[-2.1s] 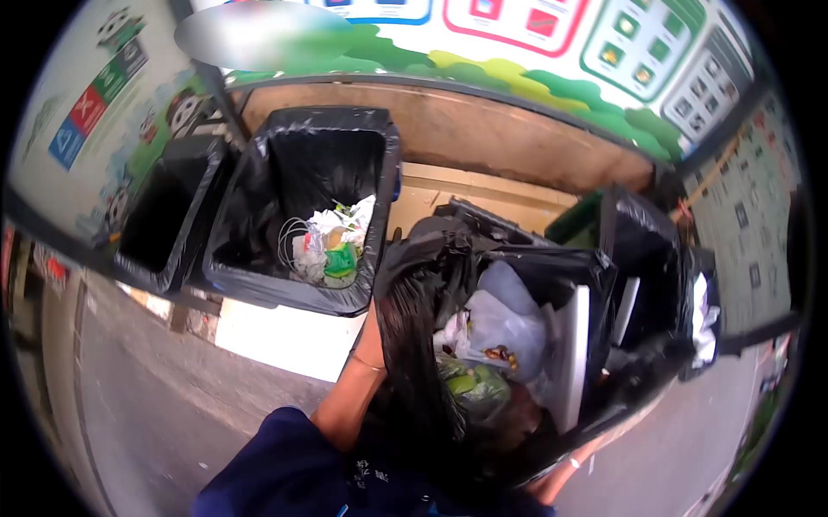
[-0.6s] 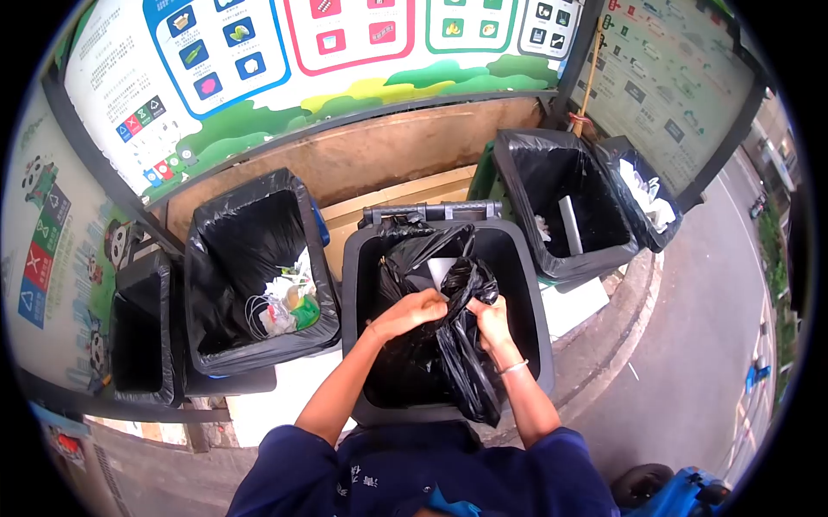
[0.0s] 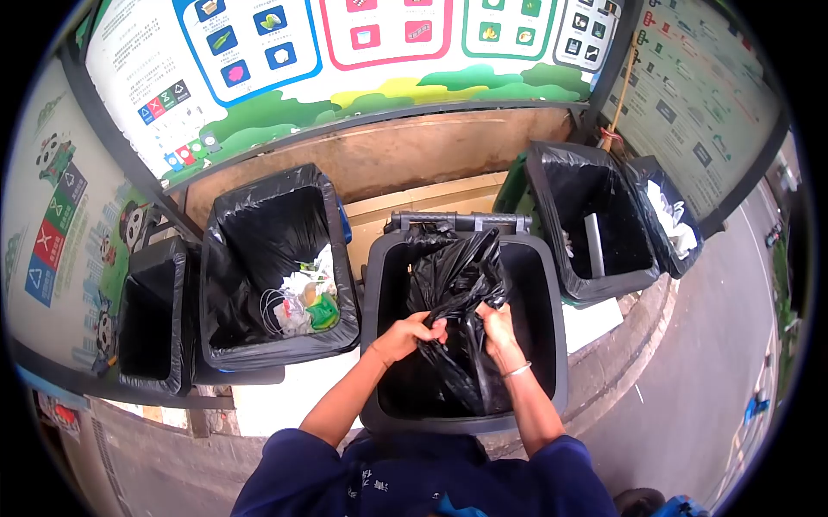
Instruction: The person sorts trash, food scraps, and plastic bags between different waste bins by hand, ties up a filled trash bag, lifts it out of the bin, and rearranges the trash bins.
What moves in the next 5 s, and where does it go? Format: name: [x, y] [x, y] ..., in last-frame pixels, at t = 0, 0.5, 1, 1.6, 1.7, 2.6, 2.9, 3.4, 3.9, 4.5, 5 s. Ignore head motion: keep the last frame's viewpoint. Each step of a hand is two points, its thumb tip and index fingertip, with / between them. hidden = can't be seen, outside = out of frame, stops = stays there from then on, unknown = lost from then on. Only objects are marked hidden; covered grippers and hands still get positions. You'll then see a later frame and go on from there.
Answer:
filled black trash bag: [455, 308] [469, 316] [465, 315] [476, 320] [472, 319] [458, 314] [467, 318] [465, 317] [464, 325] [471, 329] [472, 325]
left hand: [436, 327]/[429, 332] [481, 325]/[475, 324] [458, 309]/[466, 308] [480, 311]/[473, 312] [477, 311]/[470, 315] [464, 326]/[460, 323] [472, 333]/[480, 328] [475, 319]/[474, 315] [470, 339]/[461, 329] [479, 301]/[478, 312] [485, 317]/[482, 309]
right hand: [470, 302]/[470, 293] [472, 366]/[473, 360] [473, 280]/[462, 270] [513, 301]/[505, 288] [519, 305]/[519, 301] [477, 352]/[476, 341] [478, 309]/[473, 322] [503, 295]/[496, 307] [519, 308]/[510, 316] [504, 310]/[498, 315] [500, 319]/[488, 295]

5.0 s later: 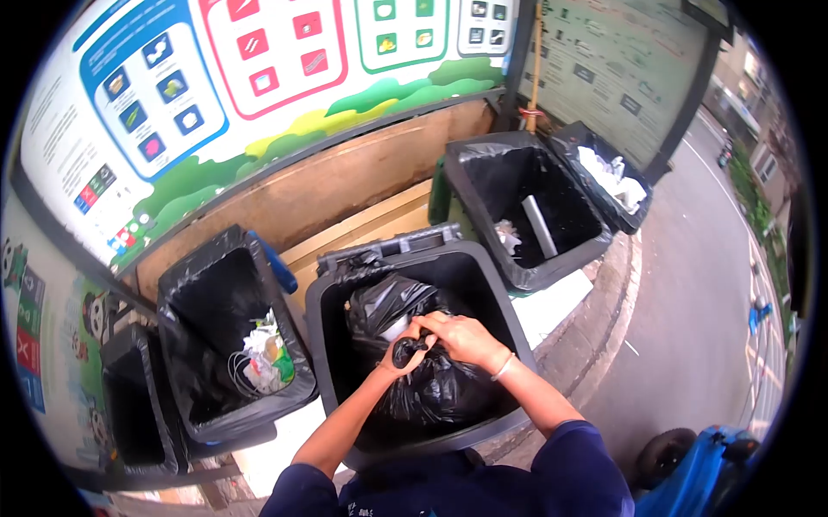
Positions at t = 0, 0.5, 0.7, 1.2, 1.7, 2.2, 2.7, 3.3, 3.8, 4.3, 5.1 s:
filled black trash bag: [417, 352] [420, 350] [417, 349] [419, 349] [414, 349] [400, 349] [392, 338] [406, 372] [464, 455] [450, 489] outside
dark gray wheeled bin with hinged lid: [420, 352] [420, 352] [420, 352] [420, 352] [420, 352] [420, 352] [411, 325] [420, 360] [449, 419] [455, 469] outside
left hand: [430, 338]/[427, 331] [428, 345]/[426, 341] [423, 347]/[422, 336] [421, 352]/[422, 351] [404, 357]/[408, 363] [363, 398]/[342, 368] [327, 320]/[302, 301] [356, 266]/[342, 229] [404, 367]/[416, 327] [437, 453]/[429, 424] outside
right hand: [441, 340]/[420, 322] [435, 356]/[440, 349] [433, 363]/[432, 351] [419, 338]/[403, 334] [438, 321]/[434, 321] [423, 354]/[420, 316] [394, 334]/[398, 318] [396, 383]/[397, 375] [433, 470]/[439, 465] [419, 507]/[437, 505] outside

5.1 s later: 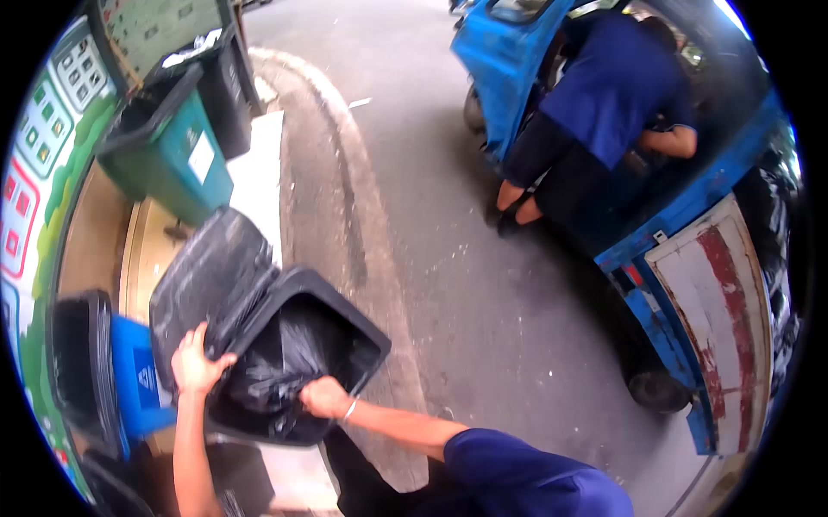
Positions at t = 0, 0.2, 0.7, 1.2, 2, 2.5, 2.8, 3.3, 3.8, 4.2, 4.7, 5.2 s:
filled black trash bag: [287, 368] [309, 385] [342, 420] [407, 446] [476, 431] [419, 438] [369, 312] stops
dark gray wheeled bin with hinged lid: [287, 352] [293, 360] [265, 334] [258, 334] [281, 357] [289, 358] [293, 347] [266, 306] [193, 280] [185, 269] [178, 260] [178, 260]
left hand: [232, 360]/[201, 323] [255, 368]/[223, 337] [266, 378]/[243, 345] [269, 383]/[263, 358] [248, 371]/[232, 339] [244, 345]/[227, 321] [243, 330]/[225, 309] [212, 299]/[196, 287] [167, 306]/[156, 301] [167, 309]/[163, 307] [196, 254]/[180, 244] [292, 163]/[288, 149]
right hand: [307, 407]/[313, 404] [346, 426]/[349, 425] [408, 497]/[428, 493] [437, 495]/[453, 501] [466, 450]/[466, 446] [412, 436]/[415, 428] [362, 401]/[370, 395] [314, 358]/[317, 351] [226, 330]/[238, 323] [229, 324]/[233, 313] [374, 226]/[369, 223] [351, 172]/[351, 165]

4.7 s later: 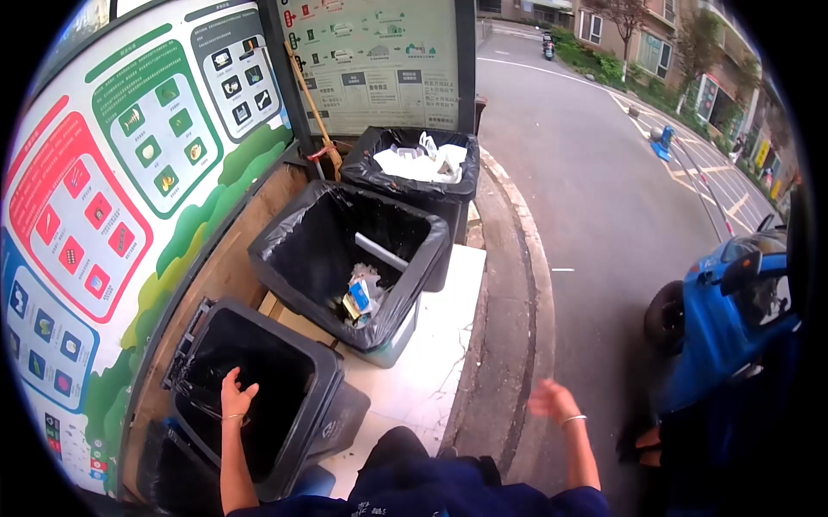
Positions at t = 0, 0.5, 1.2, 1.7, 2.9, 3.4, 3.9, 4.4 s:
left hand: [254, 390]/[236, 370] [407, 281]/[402, 259] [470, 201]/[464, 195] [453, 180]/[448, 178] [423, 211]/[425, 212] [421, 220]/[424, 216] [424, 207]/[428, 206] [433, 208]/[438, 208]
right hand: [545, 381]/[537, 374] [508, 293]/[508, 283] [480, 163]/[476, 178] [466, 162]/[463, 174] [470, 176]/[465, 182] [467, 175]/[459, 182] [460, 201]/[459, 208] [466, 189]/[468, 195]

